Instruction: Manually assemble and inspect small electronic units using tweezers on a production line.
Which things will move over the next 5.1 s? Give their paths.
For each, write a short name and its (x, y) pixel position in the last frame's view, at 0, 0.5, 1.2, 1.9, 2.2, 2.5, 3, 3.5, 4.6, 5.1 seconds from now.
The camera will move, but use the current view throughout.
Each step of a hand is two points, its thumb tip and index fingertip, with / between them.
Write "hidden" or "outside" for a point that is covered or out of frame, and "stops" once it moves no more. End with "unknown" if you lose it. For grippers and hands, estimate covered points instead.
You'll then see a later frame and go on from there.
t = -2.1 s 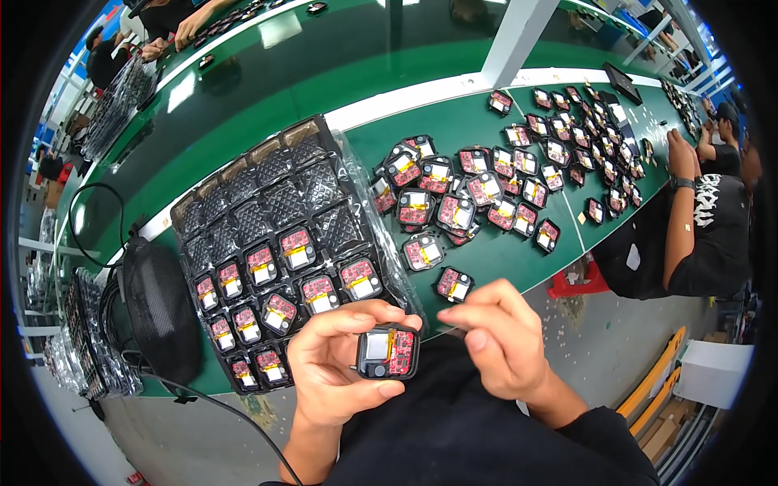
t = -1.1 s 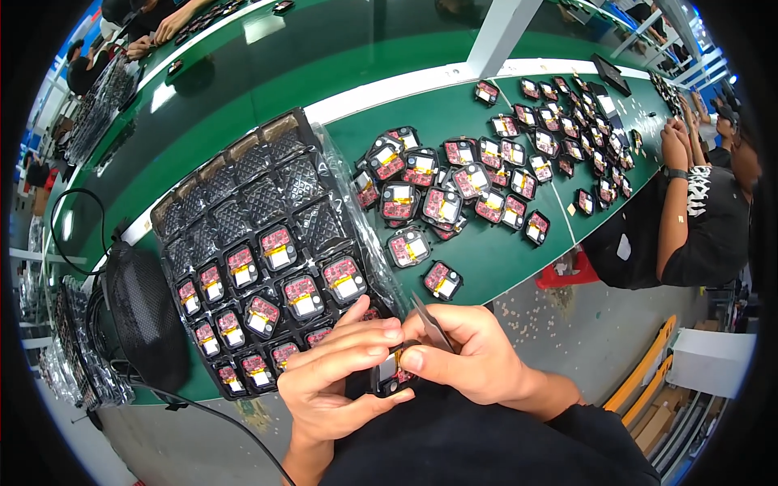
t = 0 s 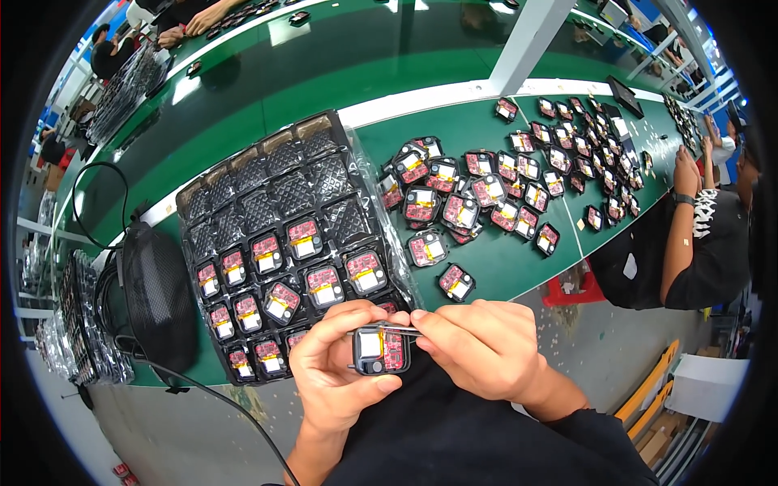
metal tweezers: (402, 329) (414, 323) (414, 323) (416, 327) (421, 337) (420, 332) (421, 329) (449, 287) (474, 329) (462, 416)
black unit with red circuit board: (381, 350) (394, 340) (400, 343) (403, 347) (407, 357) (407, 351) (408, 347) (357, 327) (346, 222) (346, 222)
black unit with red circuit board: (456, 283) (456, 283) (456, 283) (456, 283) (456, 283) (456, 283) (456, 283) (451, 279) (459, 303) (439, 388)
left hand: (402, 390)/(365, 312) (416, 377)/(380, 306) (416, 371)/(385, 306) (424, 378)/(391, 312) (426, 386)/(391, 322) (428, 382)/(389, 318) (428, 378)/(391, 316) (383, 343)/(330, 299) (395, 307)/(390, 272) (432, 381)/(454, 363)
right hand: (421, 338)/(423, 316) (433, 326)/(434, 311) (432, 328)/(434, 318) (433, 330)/(435, 320) (434, 338)/(439, 328) (433, 335)/(439, 325) (435, 332)/(438, 318) (457, 294)/(461, 283) (449, 327)/(471, 301) (450, 385)/(451, 377)

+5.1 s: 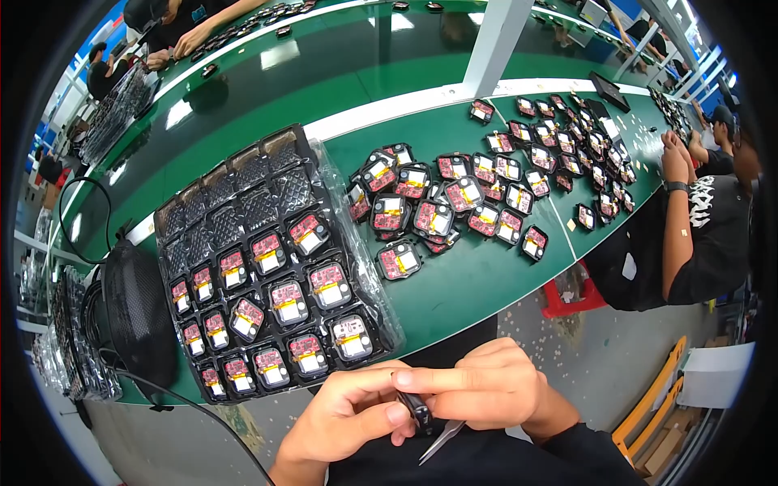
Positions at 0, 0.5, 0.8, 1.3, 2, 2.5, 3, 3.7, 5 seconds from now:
metal tweezers: (442, 441) (464, 367) (421, 363) (413, 363) (409, 360) (416, 294) (416, 309) (415, 317) (448, 371)
black unit with red circuit board: (415, 411) (396, 396) (386, 376) (389, 380) (392, 380) (325, 364) (246, 233) (262, 207) (258, 209)
black unit with red circuit board: (399, 260) (399, 260) (399, 260) (399, 260) (399, 260) (399, 260) (413, 293) (414, 297) (400, 375)
left hand: (403, 403)/(433, 383) (398, 425)/(407, 352) (410, 412)/(365, 331) (413, 410)/(383, 346) (414, 407)/(387, 343) (363, 389)/(311, 340) (257, 228)/(239, 219) (273, 234)/(259, 205) (416, 417)/(388, 337)
right hand: (429, 407)/(427, 398) (431, 374)/(429, 346) (425, 376)/(425, 341) (426, 369)/(426, 352) (424, 365)/(425, 352) (415, 311)/(417, 281) (408, 312)/(421, 291) (412, 318)/(422, 295) (424, 389)/(436, 348)

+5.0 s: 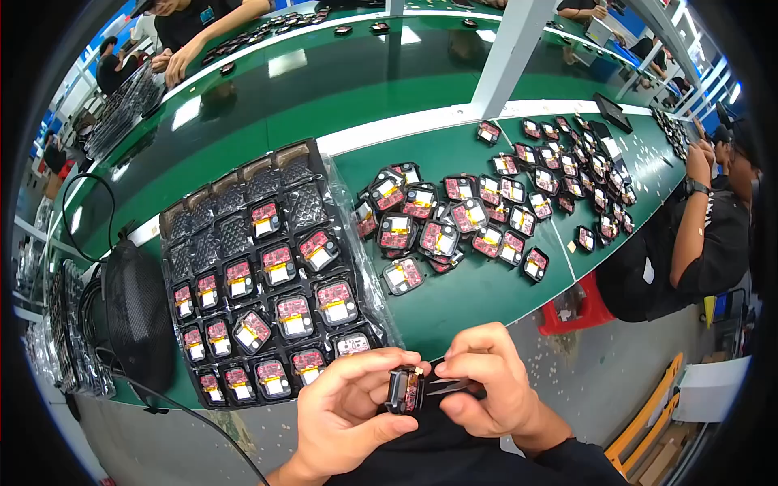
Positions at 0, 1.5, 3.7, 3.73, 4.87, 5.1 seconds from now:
metal tweezers: (450, 386) (422, 370) hidden hidden (448, 327) (484, 364)
black unit with red circuit board: (406, 390) (400, 388) (235, 239) stops
black unit with red circuit board: (402, 276) (402, 276) (417, 295) (416, 296) (429, 308) (418, 372)
left hand: (418, 431)/(393, 353) (412, 422)/(380, 360) (225, 257)/(226, 249) (224, 258)/(225, 250) (324, 337)/(329, 302) (408, 379)/(403, 353)
right hand: (425, 404)/(439, 365) (432, 375)/(434, 361) (413, 321)/(429, 297) (413, 321)/(429, 297) (424, 333)/(442, 306) (421, 399)/(439, 361)

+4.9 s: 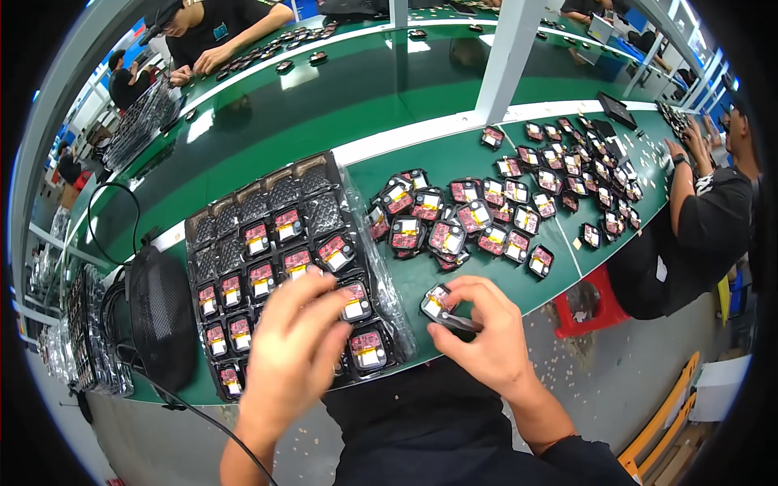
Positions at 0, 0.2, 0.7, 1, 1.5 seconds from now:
metal tweezers: (457, 322) (488, 353) (439, 369) (398, 356) (402, 356)
black unit with red circuit board: (438, 303) (424, 357) (381, 372) (375, 371) (364, 368)
left hand: (339, 330)/(344, 296) (417, 370)/(411, 342) (421, 396)/(362, 346) unknown
right hand: (434, 328)/(451, 302) (428, 386)/(446, 351) (415, 391)/(432, 347) (412, 361)/(419, 344) (411, 362)/(415, 348)

